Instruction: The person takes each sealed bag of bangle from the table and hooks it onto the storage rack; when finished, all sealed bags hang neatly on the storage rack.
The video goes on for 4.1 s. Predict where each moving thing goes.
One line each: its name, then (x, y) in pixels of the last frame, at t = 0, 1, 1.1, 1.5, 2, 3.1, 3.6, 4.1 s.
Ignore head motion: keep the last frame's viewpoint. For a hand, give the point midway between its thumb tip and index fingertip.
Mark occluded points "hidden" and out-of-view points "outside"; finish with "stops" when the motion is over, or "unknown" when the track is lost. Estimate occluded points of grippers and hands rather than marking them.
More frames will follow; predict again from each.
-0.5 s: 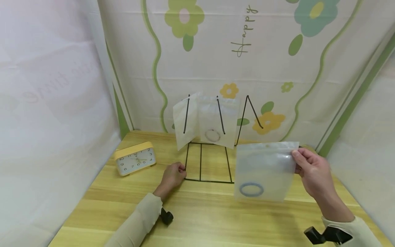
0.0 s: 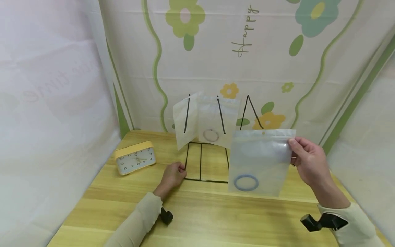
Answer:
translucent sealed bag with blue bangle: (260, 163) (258, 154) (258, 153) (255, 150) (251, 142) (250, 131) (250, 126) hidden

